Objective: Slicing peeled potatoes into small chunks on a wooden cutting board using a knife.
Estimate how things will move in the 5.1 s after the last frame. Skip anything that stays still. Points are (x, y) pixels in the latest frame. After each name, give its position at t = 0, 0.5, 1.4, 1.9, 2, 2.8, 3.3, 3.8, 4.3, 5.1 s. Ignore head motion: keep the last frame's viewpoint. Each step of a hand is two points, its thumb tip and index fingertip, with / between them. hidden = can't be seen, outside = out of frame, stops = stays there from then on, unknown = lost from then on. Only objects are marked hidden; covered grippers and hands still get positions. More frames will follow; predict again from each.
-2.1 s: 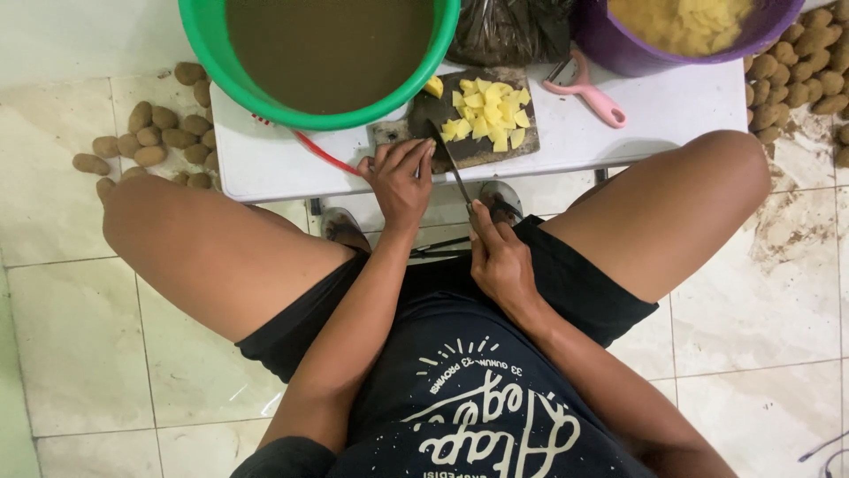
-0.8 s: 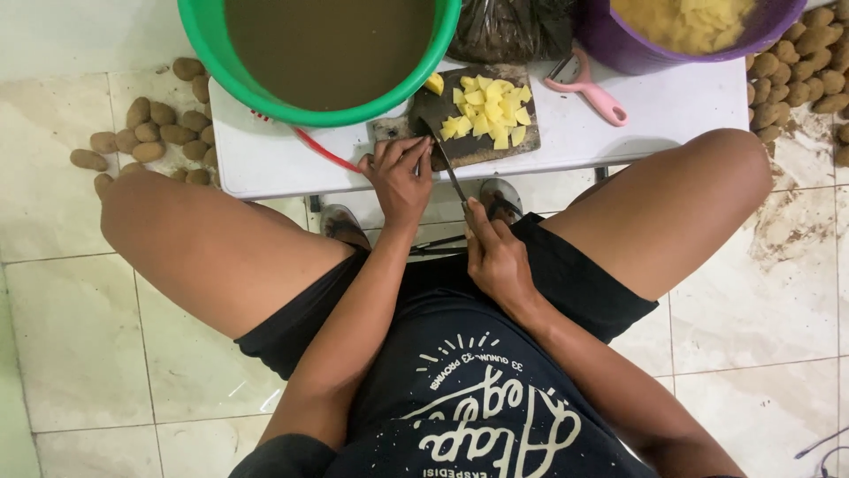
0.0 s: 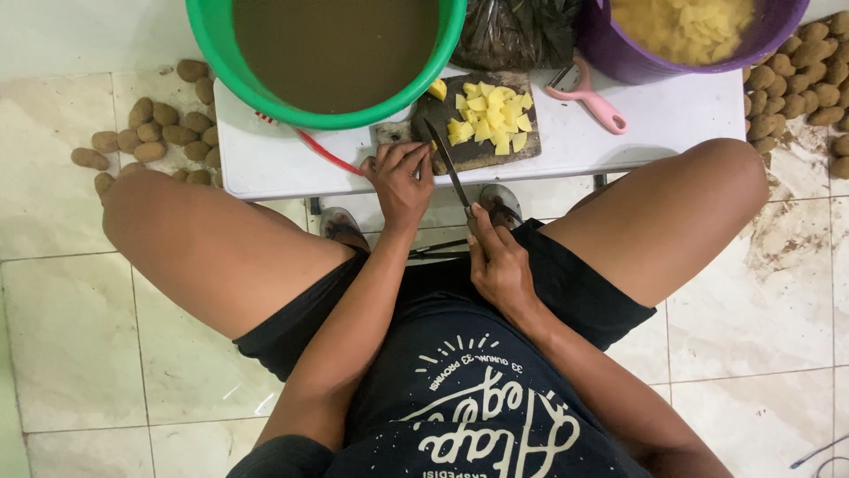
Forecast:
kitchen knife: (454, 178) (453, 175) (447, 173) (482, 179) (490, 167) (565, 169) (487, 184) (492, 169) (502, 161) (493, 172)
peeled potato wedge: (438, 89) (438, 89) (438, 89) (438, 89) (438, 89) (438, 89) (438, 89) (438, 89) (443, 102) (446, 116)
left hand: (425, 148)/(429, 144) (426, 144)/(431, 141) (426, 143)/(430, 144) (432, 141)/(434, 139) (437, 136)/(439, 136) (481, 111)/(469, 107) (416, 146)/(420, 126) (429, 132)/(439, 101) (436, 126)/(439, 97) (432, 125)/(405, 111)
right hand: (472, 237)/(471, 203) (471, 232)/(468, 198) (464, 230)/(459, 194) (498, 238)/(493, 205) (511, 224)/(504, 195) (596, 221)/(573, 194) (508, 238)/(509, 208) (511, 219)/(518, 188) (519, 217)/(529, 186) (512, 228)/(522, 197)

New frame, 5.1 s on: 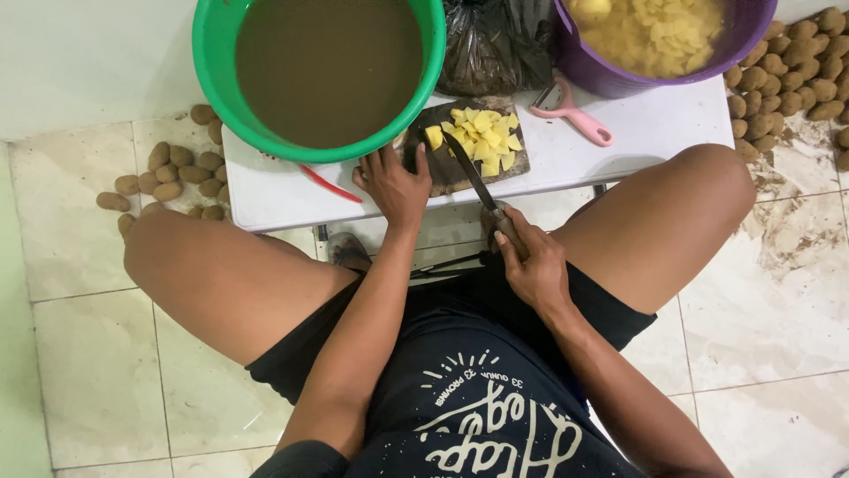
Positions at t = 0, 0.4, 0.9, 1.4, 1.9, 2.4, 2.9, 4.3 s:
kitchen knife: (478, 185) (474, 187) (477, 187) (525, 192) (541, 177) (533, 162) (507, 159) (454, 193)
peeled potato wedge: (434, 135) (434, 135) (434, 135) (437, 135) (432, 150) (429, 159) (434, 168) hidden
peeled potato chunk: hidden (402, 137) (422, 123) stops
left hand: (421, 145)/(394, 135) (418, 145)/(397, 142) (419, 133)/(416, 123) (445, 144)/(436, 125) (433, 163)/(429, 139) (430, 173)/(427, 147) (429, 174)/(431, 169) (422, 174)/(424, 172)
right hand: (501, 237)/(508, 206) (496, 236)/(502, 207) (497, 235)/(503, 208) (566, 233)/(562, 198) (599, 192)/(580, 171) (588, 175)/(571, 153) (533, 209)/(537, 174) (477, 236)/(475, 208)

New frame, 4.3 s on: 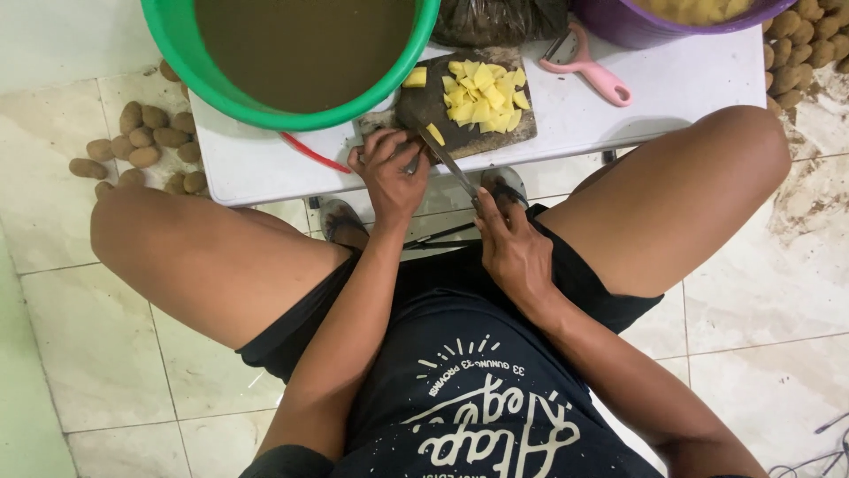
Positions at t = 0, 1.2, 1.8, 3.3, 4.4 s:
kitchen knife: (455, 170) (447, 154) (448, 162) (457, 163) (445, 156)
right hand: (479, 217)/(478, 187) (467, 195)/(466, 168) (473, 210)/(471, 180) (477, 201)/(475, 172) (466, 194)/(460, 166)

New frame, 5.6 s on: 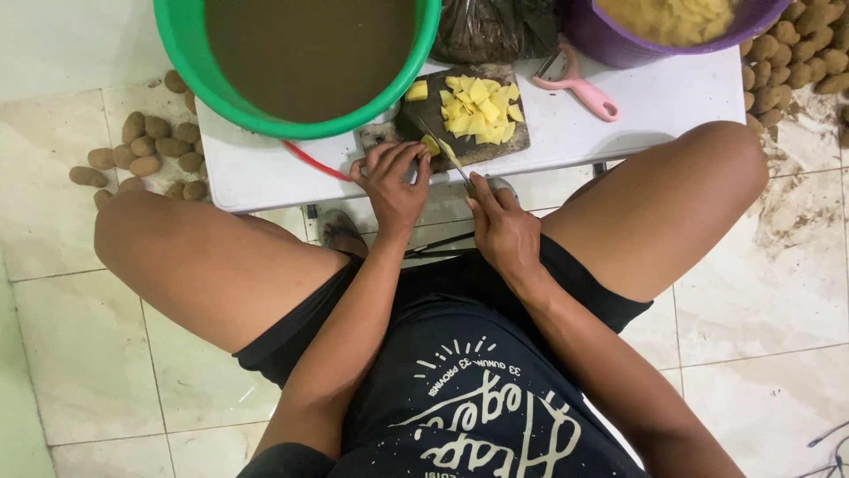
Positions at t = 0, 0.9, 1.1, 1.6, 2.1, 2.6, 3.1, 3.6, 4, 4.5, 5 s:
kitchen knife: (456, 166) (448, 168) (447, 167) (442, 155) (457, 153) (497, 158) (528, 169) (485, 171) (475, 171) (476, 171) (462, 177)
left hand: (426, 150)/(424, 143) (421, 152)/(418, 148) (421, 152)/(420, 146) (422, 147)/(422, 143) (425, 147)/(426, 142) (500, 157)/(490, 142) (489, 138)/(478, 113) (435, 153)/(429, 139) (434, 150)/(426, 134) (432, 150)/(423, 137) (426, 151)/(420, 145)
right hand: (472, 201)/(472, 173) (468, 207)/(463, 178) (465, 203)/(460, 175) (460, 190)/(456, 169) (479, 194)/(476, 174) (514, 187)/(518, 163) (550, 200)/(557, 172) (511, 209)/(518, 187) (499, 213)/(505, 189) (497, 214)/(501, 188) (484, 220)/(488, 194)

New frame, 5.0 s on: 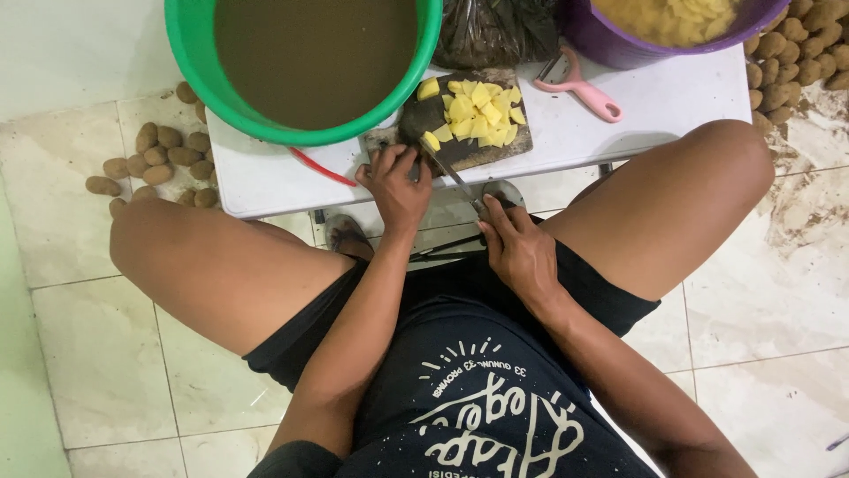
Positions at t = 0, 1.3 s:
kitchen knife: (458, 179) (441, 156)
right hand: (481, 221)/(484, 195) (465, 196)/(468, 169)

